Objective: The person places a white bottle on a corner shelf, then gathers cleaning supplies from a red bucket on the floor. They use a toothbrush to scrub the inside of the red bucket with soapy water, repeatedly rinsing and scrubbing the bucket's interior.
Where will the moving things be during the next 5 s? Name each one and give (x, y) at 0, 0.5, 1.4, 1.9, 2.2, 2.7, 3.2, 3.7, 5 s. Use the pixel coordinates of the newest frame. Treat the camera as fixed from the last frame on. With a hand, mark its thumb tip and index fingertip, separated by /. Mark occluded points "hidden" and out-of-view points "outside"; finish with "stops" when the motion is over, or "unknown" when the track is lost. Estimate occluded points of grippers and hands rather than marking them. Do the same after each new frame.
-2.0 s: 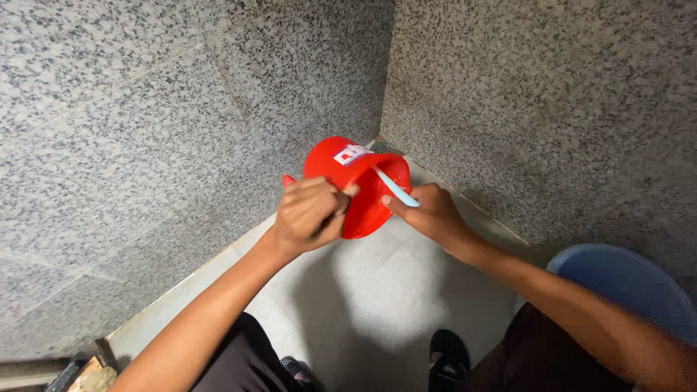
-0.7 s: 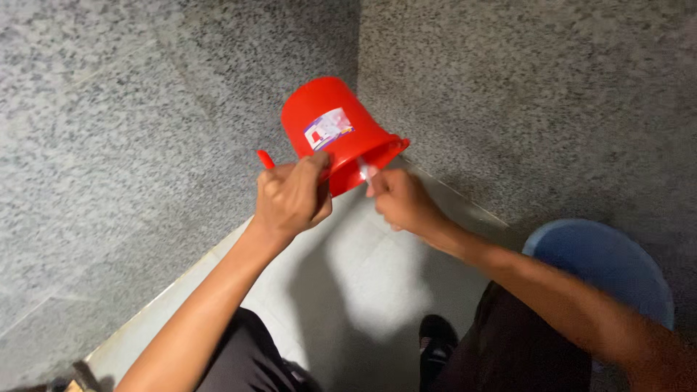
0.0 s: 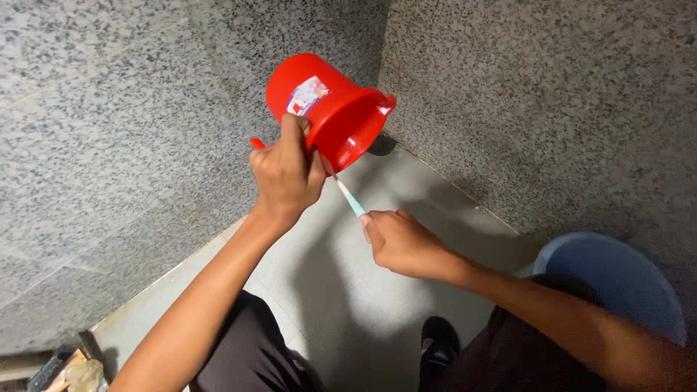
red plastic mug with spout: (328, 112) (326, 118) (330, 120) (315, 136) (329, 154) (306, 171) (313, 176) (325, 192) (351, 163)
light blue and white toothbrush: (352, 200) (353, 197) (379, 165) (369, 178) (377, 162) (357, 169) (354, 191) (371, 185) (407, 138)
white and purple sticker label: (307, 96) (302, 96) (303, 97) (291, 108) (314, 125) hidden hidden hidden hidden
left hand: (306, 146)/(303, 126) (301, 145)/(297, 127) (302, 149)/(301, 130) (286, 151)/(288, 128) (306, 167)/(318, 141) (284, 164)/(293, 138) (276, 166)/(284, 147) (292, 181)/(300, 159) (301, 173)/(280, 137)
right hand: (368, 221)/(379, 240) (369, 219)/(380, 236) (397, 193)/(414, 205) (380, 193)/(402, 202) (382, 177)/(399, 192) (376, 179)/(397, 185) (378, 193)/(392, 198) (394, 184)/(406, 189) (373, 175)/(371, 165)

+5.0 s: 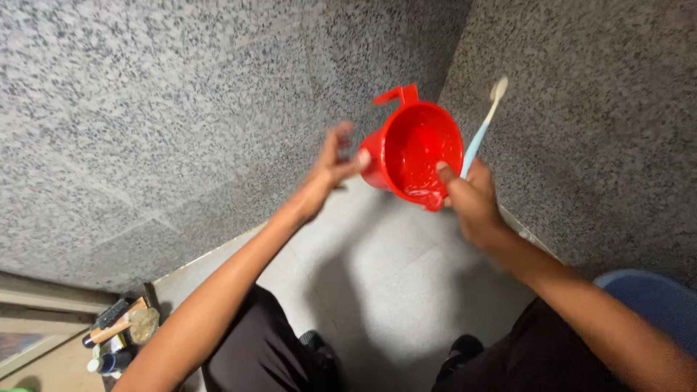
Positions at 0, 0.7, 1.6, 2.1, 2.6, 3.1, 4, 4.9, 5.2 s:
red plastic mug with spout: (416, 152) (407, 152) (375, 160) (380, 173) (372, 162) (351, 161) (351, 145) (358, 159) (359, 165)
light blue and white toothbrush: (480, 133) (423, 208) (421, 153) (414, 159) (368, 207) (406, 158) (398, 174) (404, 165) (378, 226)
left hand: (369, 155)/(350, 118) (382, 173)/(367, 106) (361, 159)/(371, 117) (369, 174)/(385, 133) (363, 170)/(376, 127) (344, 159)/(352, 119) (340, 151)/(345, 106) (352, 157)/(355, 120) (360, 177)/(360, 137)
right hand: (439, 167)/(436, 156) (400, 187)/(389, 170) (429, 178)/(450, 181) (433, 176)/(439, 171) (382, 217)/(391, 222) (420, 177)/(442, 186) (416, 196)/(432, 184) (434, 185)/(433, 184) (387, 226)/(389, 228)

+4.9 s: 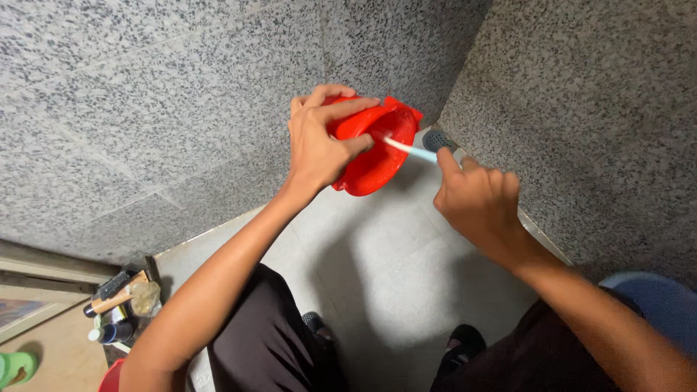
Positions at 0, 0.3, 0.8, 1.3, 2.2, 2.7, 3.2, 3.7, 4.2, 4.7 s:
red plastic mug with spout: (371, 146) (373, 152) (377, 151) (374, 155) (384, 176) (385, 192) (382, 199) (386, 185) (365, 171) (118, 168)
light blue and white toothbrush: (418, 152) (388, 215) (418, 151) (391, 192) (389, 208) (383, 217) (392, 192) (383, 191) (378, 182) (253, 172)
left hand: (365, 143)/(370, 104) (373, 164)/(375, 122) (362, 147)/(363, 106) (361, 154)/(367, 118) (374, 175)/(387, 135) (372, 184)/(397, 145) (375, 185)/(398, 156) (362, 169)/(388, 145) (340, 155)/(356, 139) (61, 168)/(87, 168)
right hand: (449, 174)/(448, 174) (397, 216)/(400, 218) (433, 163)/(450, 154) (404, 224)/(403, 185) (409, 226)/(385, 192) (406, 238)/(391, 212) (416, 199)/(414, 190) (412, 199)/(408, 192) (399, 191)/(413, 192) (280, 172)/(285, 167)

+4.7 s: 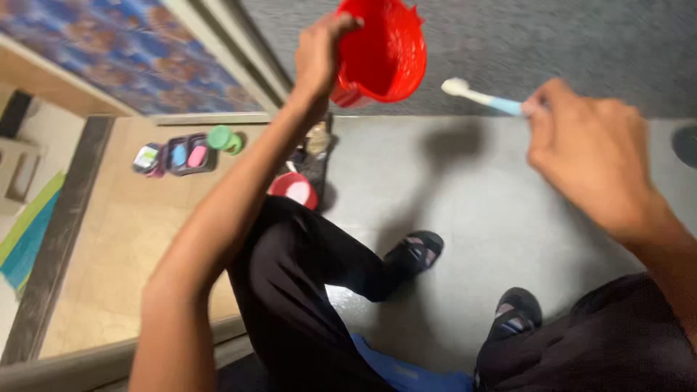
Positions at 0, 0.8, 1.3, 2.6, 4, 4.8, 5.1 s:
red plastic mug with spout: (378, 49) (231, 135) (239, 146) (660, 169) (523, 128) (518, 132) (519, 124)
light blue and white toothbrush: (497, 102) (281, 195) (285, 202) (685, 159) (527, 152) (544, 127) (544, 124)
left hand: (347, 30)/(356, 40) (192, 133)/(207, 134) (210, 143)/(218, 134) (645, 146)/(673, 111) (514, 116)/(533, 80) (515, 116)/(537, 92) (517, 107)/(538, 80)
right hand: (528, 114)/(531, 113) (313, 223)/(305, 217) (303, 231)/(301, 226) outside (525, 169)/(549, 193) (558, 140)/(582, 167) (555, 138)/(570, 166)

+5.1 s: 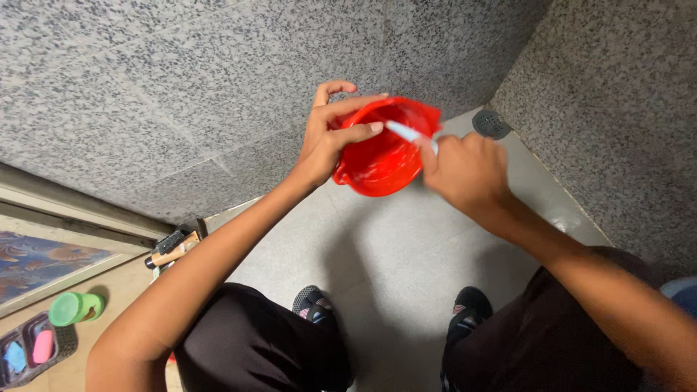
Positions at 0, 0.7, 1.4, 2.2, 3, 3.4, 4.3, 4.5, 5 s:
red plastic mug with spout: (384, 145) (372, 142) (379, 150) (390, 138) (377, 162) (374, 152) (363, 135) (362, 141) (361, 160)
light blue and white toothbrush: (405, 132) (398, 154) (384, 163) (403, 136) (376, 145) (372, 158) (401, 162) (392, 197) (419, 141)
left hand: (375, 132)/(381, 100) (359, 114)/(363, 122) (359, 140)/(368, 113) (360, 137)/(366, 88) (335, 112)/(363, 122) (326, 113)/(354, 115) (327, 94)/(348, 95) (331, 102)/(345, 105) (331, 109)/(350, 111)
right hand: (420, 142)/(443, 160) (409, 158)/(428, 151) (399, 170)/(414, 166) (416, 140)/(427, 123) (390, 146)/(410, 135) (380, 166)/(412, 167) (396, 170)/(424, 170) (382, 222)/(404, 210) (419, 150)/(460, 162)

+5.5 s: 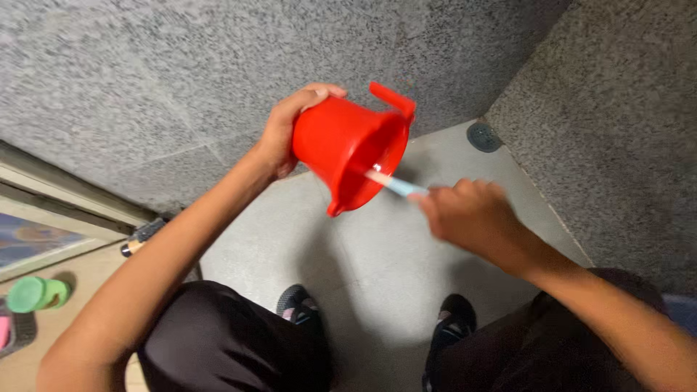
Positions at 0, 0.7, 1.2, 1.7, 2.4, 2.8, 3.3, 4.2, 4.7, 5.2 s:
red plastic mug with spout: (351, 149) (365, 115) (409, 159) (438, 155) (453, 186) (447, 181) (466, 180) (475, 180) stops
light blue and white toothbrush: (401, 187) (420, 168) (476, 100) (553, 67) (556, 82) (560, 95) (579, 85) (575, 79) (573, 76) (566, 78)
white and purple sticker label: hidden hidden hidden (408, 115) (410, 164) (412, 160) (405, 135) hidden hidden outside
left hand: (322, 96)/(344, 96) (321, 73)/(349, 77) (397, 166)/(387, 79) (377, 132)/(407, 109) (409, 159)/(404, 146) (406, 148)/(401, 156) (394, 126)/(391, 124) outside unknown
right hand: (416, 212)/(441, 207) (443, 176)/(456, 212) (460, 139)/(461, 161) (472, 133)/(503, 124) (476, 163)/(510, 144) (489, 166)/(516, 149) (498, 157)/(532, 146) (505, 153)/(539, 142) (503, 151)/(535, 139) (501, 154)/(528, 142)

